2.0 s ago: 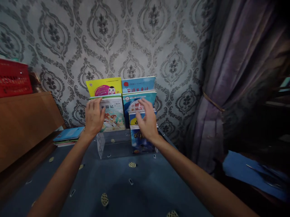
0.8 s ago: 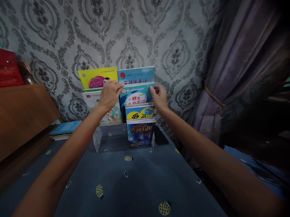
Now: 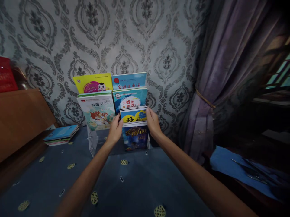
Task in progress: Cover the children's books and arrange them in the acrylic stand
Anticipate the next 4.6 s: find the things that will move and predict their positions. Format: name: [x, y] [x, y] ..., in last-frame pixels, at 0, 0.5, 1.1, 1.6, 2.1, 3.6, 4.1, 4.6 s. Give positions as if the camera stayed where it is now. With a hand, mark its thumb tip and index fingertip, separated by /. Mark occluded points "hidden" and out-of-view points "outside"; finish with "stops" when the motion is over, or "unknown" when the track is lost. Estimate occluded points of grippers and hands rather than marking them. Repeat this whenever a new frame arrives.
left hand: [122, 118]/[124, 111] [120, 119]/[116, 110] [121, 118]/[117, 111] [122, 119]/[118, 110] [118, 123]/[116, 115] [68, 140]/[68, 139] [66, 141]/[68, 138] [68, 139]/[69, 138]
right hand: [146, 108]/[142, 105] [145, 95]/[147, 87] [138, 94]/[140, 91] [139, 96]/[139, 95] [138, 96]/[139, 95] [94, 184]/[89, 188] unknown

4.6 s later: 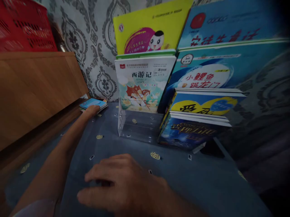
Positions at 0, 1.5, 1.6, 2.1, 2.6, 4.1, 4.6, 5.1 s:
light blue paperback with a girl on the cover: [93, 104] [87, 144] [90, 144] [104, 166] outside [173, 211] [177, 213] outside
left hand: [97, 111]/[99, 110] [91, 138]/[93, 132] [88, 133]/[87, 128] [103, 144]/[104, 137] [144, 164]/[150, 156] [140, 161]/[150, 157] [145, 164]/[165, 163] [158, 192]/[176, 198]
right hand: [88, 212]/[83, 213] [127, 184]/[115, 190] [128, 184]/[116, 189] [133, 177]/[120, 176] [153, 178]/[144, 179] [164, 174]/[161, 155] [175, 168]/[165, 152] [172, 168]/[164, 153]

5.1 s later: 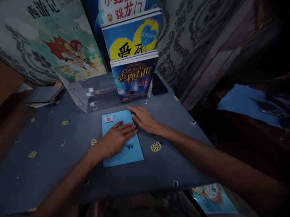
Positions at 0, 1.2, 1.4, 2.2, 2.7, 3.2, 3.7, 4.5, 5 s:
light blue paperback with a girl on the cover: [121, 139] [121, 138] [121, 138] [114, 122] [111, 138] [114, 139] stops
left hand: [125, 136]/[138, 132] [103, 130]/[99, 119] [111, 135]/[110, 125] [96, 126]/[95, 116] [99, 140]/[108, 130] [99, 128]/[103, 121] [109, 126]/[116, 119] [116, 121]/[126, 114] [120, 125]/[130, 123]
right hand: [132, 115]/[125, 108] [128, 123]/[126, 119] [128, 123]/[125, 119] [123, 129]/[123, 131] [127, 129]/[118, 129] [128, 128]/[122, 130] [127, 129]/[122, 130] [131, 122]/[122, 124] [133, 121]/[123, 109]

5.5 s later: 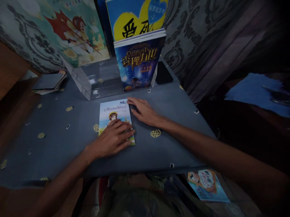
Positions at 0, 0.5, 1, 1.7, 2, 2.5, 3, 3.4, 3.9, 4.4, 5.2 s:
light blue paperback with a girl on the cover: [116, 123] [116, 122] [116, 117] [118, 117] [118, 117] [118, 117] [117, 116] [116, 116] stops
left hand: [131, 141]/[137, 134] [128, 143]/[136, 135] [128, 134]/[136, 128] [103, 104]/[107, 99] [103, 104]/[106, 99] [103, 104]/[106, 100] [104, 107]/[106, 101] [103, 106]/[106, 101] [102, 104]/[105, 100] [102, 104]/[105, 100] [104, 117]/[103, 100]
right hand: [133, 110]/[125, 99] [129, 111]/[124, 105] [125, 108]/[122, 103] [115, 105]/[111, 101] [125, 102]/[121, 97] [125, 102]/[122, 98] [124, 120]/[123, 107] [127, 138]/[119, 115] [125, 136]/[119, 115] [120, 104]/[118, 97] [120, 110]/[119, 97]

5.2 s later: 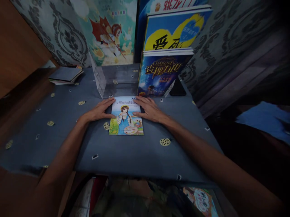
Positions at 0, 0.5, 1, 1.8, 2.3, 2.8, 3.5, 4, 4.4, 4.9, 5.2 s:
light blue paperback with a girl on the cover: [126, 116] [127, 115] [127, 114] [126, 116] [127, 115] [127, 115] [122, 118] [117, 126] [116, 123] [116, 123] [115, 125]
left hand: [116, 116]/[116, 100] [116, 116]/[117, 103] [136, 138]/[143, 136] [140, 135]/[147, 132] [126, 116]/[131, 113] [126, 116]/[130, 112] [121, 112]/[119, 104] [123, 116]/[125, 114] [138, 130]/[138, 119] [136, 127]/[139, 119] [121, 113]/[122, 105]
right hand: [132, 113]/[132, 100] [133, 114]/[133, 103] [134, 114]/[133, 103] [135, 107]/[134, 99] [134, 120]/[134, 107] [138, 135]/[134, 110] [132, 143]/[129, 118] [138, 122]/[133, 122] [147, 109]/[141, 109] [142, 116]/[136, 117] [138, 120]/[135, 120]

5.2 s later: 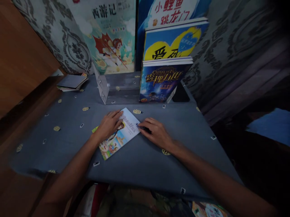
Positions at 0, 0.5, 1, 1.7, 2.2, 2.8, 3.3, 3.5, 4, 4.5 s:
light blue paperback with a girl on the cover: [116, 133] [118, 137] [117, 140] [124, 134] [125, 133] [114, 110] [114, 105] [110, 83] [95, 44] [103, 57]
left hand: [122, 120]/[124, 112] [121, 120]/[121, 112] [117, 113]/[115, 119] [113, 106]/[116, 109] [104, 103]/[112, 109] [109, 106]/[110, 107] unknown
right hand: [139, 128]/[136, 127] [135, 139]/[132, 128] [135, 141]/[131, 127] [136, 128]/[131, 123] [139, 125]/[131, 117] [128, 116]/[125, 105] [127, 111]/[125, 104] [124, 90]/[124, 86] [120, 52]/[117, 42] [122, 63]/[119, 58]

